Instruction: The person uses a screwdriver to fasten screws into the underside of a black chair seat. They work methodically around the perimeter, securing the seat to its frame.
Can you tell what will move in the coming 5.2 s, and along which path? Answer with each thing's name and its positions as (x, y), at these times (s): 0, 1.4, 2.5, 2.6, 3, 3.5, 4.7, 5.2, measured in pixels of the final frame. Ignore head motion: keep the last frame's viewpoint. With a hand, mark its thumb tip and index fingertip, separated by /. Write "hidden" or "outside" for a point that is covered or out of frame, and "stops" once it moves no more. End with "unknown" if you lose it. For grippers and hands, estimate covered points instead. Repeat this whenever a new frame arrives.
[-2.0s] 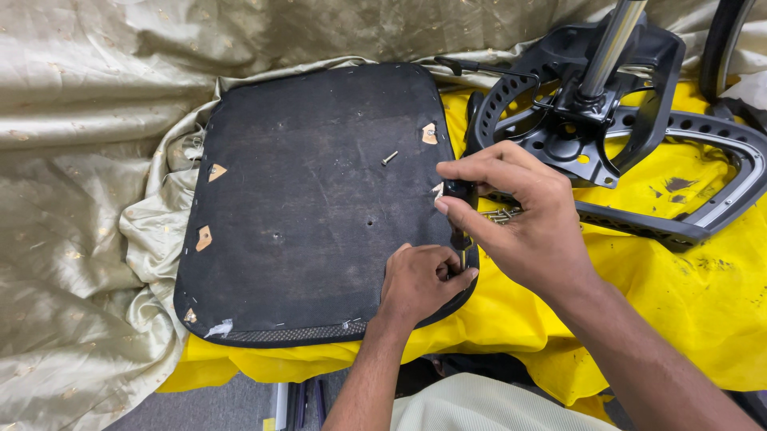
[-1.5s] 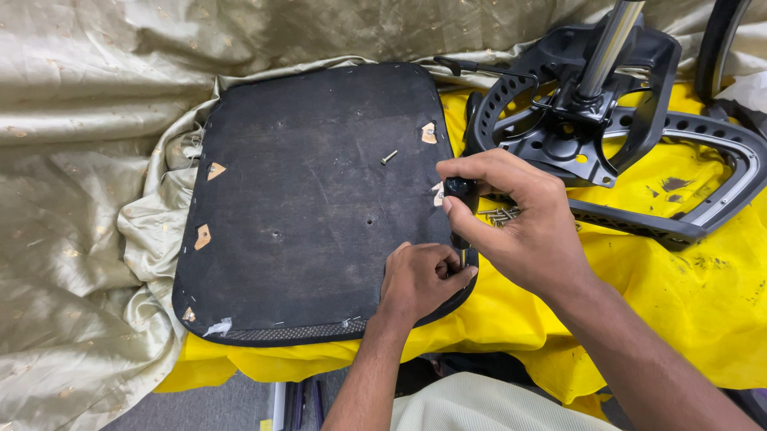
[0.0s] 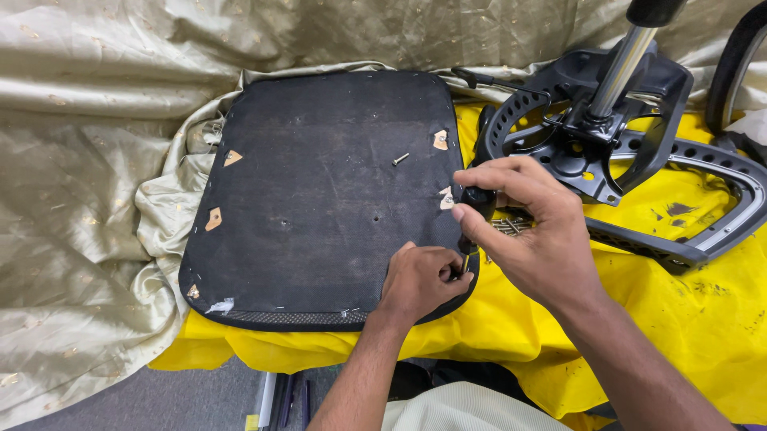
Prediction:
black-handled screwdriver: (473, 223) (473, 223) (478, 221) (477, 223) (488, 224) (470, 229) (457, 221) (458, 223)
right hand: (461, 215)/(460, 178) (463, 220)/(463, 179) (472, 216)/(463, 181) (458, 222)/(458, 187) (484, 225)/(467, 190) (449, 223)/(442, 189) (431, 216)/(427, 172) (440, 225)/(446, 187)

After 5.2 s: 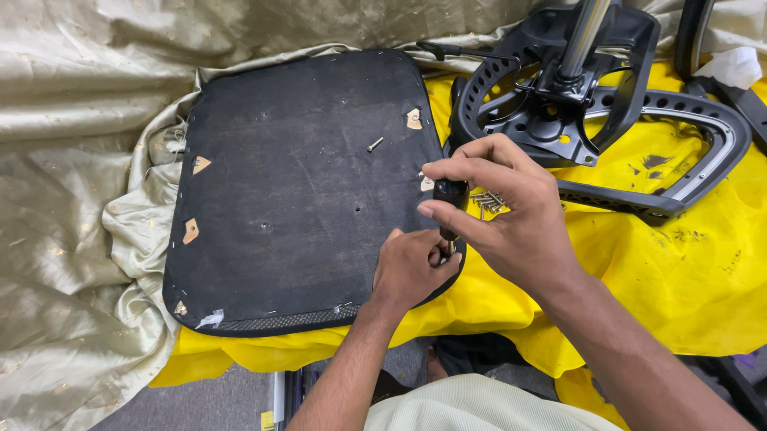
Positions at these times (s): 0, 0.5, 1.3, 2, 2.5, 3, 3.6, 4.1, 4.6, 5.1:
black-handled screwdriver: (449, 206) (454, 207) (448, 210) (449, 205) (447, 204) (457, 203) (450, 204) (441, 211) (452, 214) (442, 221)
right hand: (431, 210)/(432, 169) (444, 201)/(442, 165) (430, 216)/(413, 176) (446, 209)/(432, 168) (440, 216)/(431, 168) (444, 214)/(438, 161) (450, 210)/(431, 167) (434, 222)/(423, 177) (435, 226)/(426, 178) (418, 245)/(413, 194)

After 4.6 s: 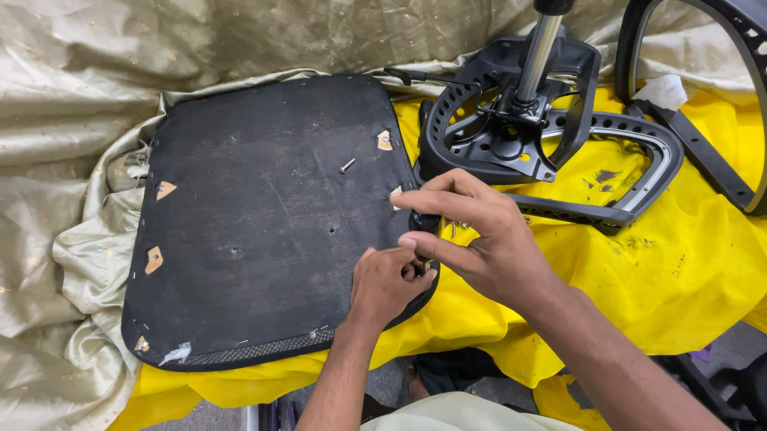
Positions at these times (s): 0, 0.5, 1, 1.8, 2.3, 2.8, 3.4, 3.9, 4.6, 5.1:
black-handled screwdriver: (423, 230) (414, 238) (428, 221) (432, 215) (436, 218) (430, 217) (440, 214) (454, 207) (462, 208) (455, 225)
left hand: (431, 274)/(410, 279) (437, 273)/(425, 271) (428, 279)/(416, 274) (432, 279)/(416, 277) (433, 276)/(419, 273) (433, 276)/(421, 273) (434, 281)/(416, 278) (436, 283)/(417, 268) (436, 285)/(419, 270) (431, 299)/(418, 277)
right hand: (407, 242)/(396, 196) (392, 262)/(385, 212) (410, 225)/(407, 186) (422, 215)/(420, 167) (437, 209)/(425, 170) (417, 228)/(413, 169) (436, 210)/(429, 153) (449, 200)/(448, 144) (459, 205)/(461, 149) (458, 222)/(457, 165)

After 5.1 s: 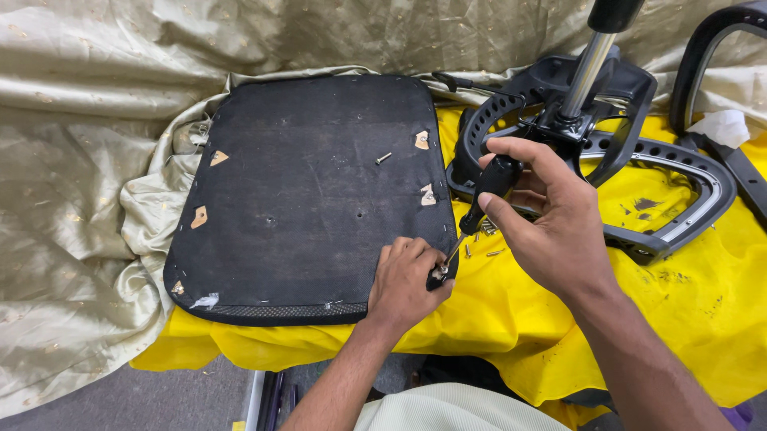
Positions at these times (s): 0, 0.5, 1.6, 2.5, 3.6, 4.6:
black-handled screwdriver: (482, 204) (473, 213) (453, 216) (546, 150) (516, 170) (454, 139)
small metal screw: (440, 272) (438, 268) hidden (474, 220) hidden hidden
left hand: (451, 285)/(441, 263) (450, 274)/(441, 264) (452, 271)/(439, 263) (478, 228)/(474, 216) (434, 197)/(430, 167) (420, 200)/(429, 183)
right hand: (485, 201)/(491, 147) (478, 218)/(475, 161) (448, 226)/(441, 172) (604, 162)/(600, 168) (545, 157)/(575, 151) (444, 128)/(463, 100)

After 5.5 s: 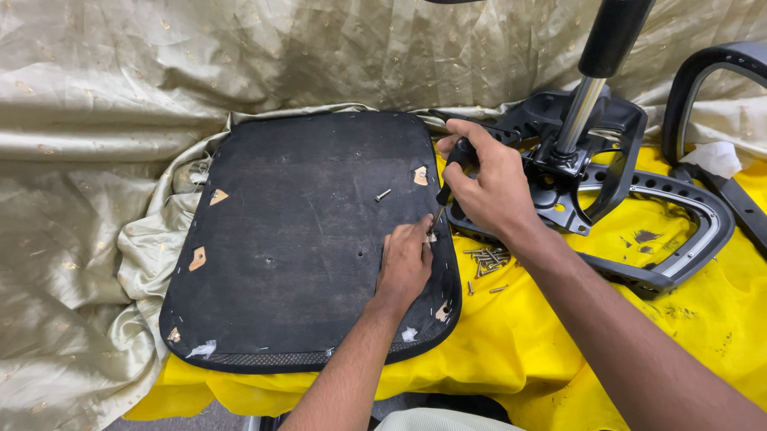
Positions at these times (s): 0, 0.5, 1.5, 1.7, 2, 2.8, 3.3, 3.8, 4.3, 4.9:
black-handled screwdriver: (451, 180) (437, 179) (439, 179) (437, 180) (437, 178) (431, 176) (440, 183) (437, 185) (427, 184) (453, 183)
left hand: (424, 244)/(429, 217) (428, 247)/(431, 221) (437, 238)/(430, 223) (440, 237)/(430, 225) (437, 237)/(431, 235) (438, 237)/(428, 233) (440, 231)/(425, 228) (431, 242)/(428, 229) (431, 235)/(424, 233) (437, 235)/(426, 222)
right hand: (447, 163)/(452, 121) (426, 175)/(434, 119) (418, 161)/(427, 133) (418, 159)/(433, 122) (425, 159)/(433, 125) (421, 166)/(424, 125) (422, 177)/(429, 150) (423, 179)/(426, 141) (411, 187)/(407, 144) (453, 169)/(459, 121)

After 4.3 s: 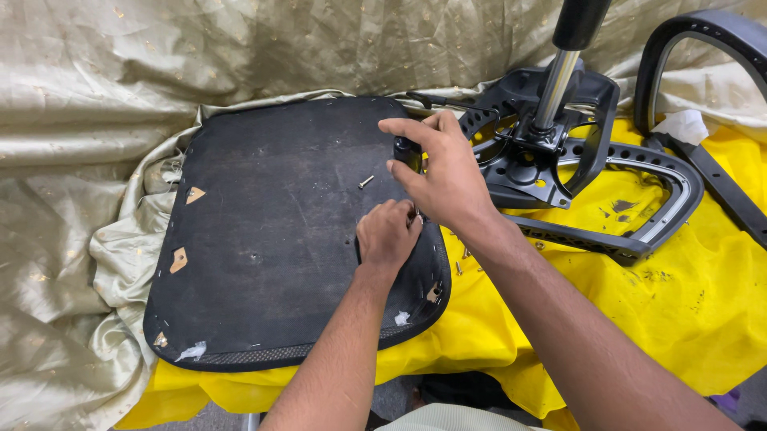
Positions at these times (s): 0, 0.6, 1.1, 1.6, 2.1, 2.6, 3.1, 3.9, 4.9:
black-handled screwdriver: (409, 165) (435, 162) (430, 163) (425, 166) (429, 167) (412, 160) (405, 155) (411, 152) (423, 161)
right hand: (393, 169)/(385, 125) (433, 148)/(436, 98) (428, 155)/(426, 109) (403, 148)/(410, 124) (408, 132)/(406, 105) (395, 147)/(400, 98) (391, 143)/(388, 99) (391, 137)/(393, 103) (410, 146)/(414, 109)

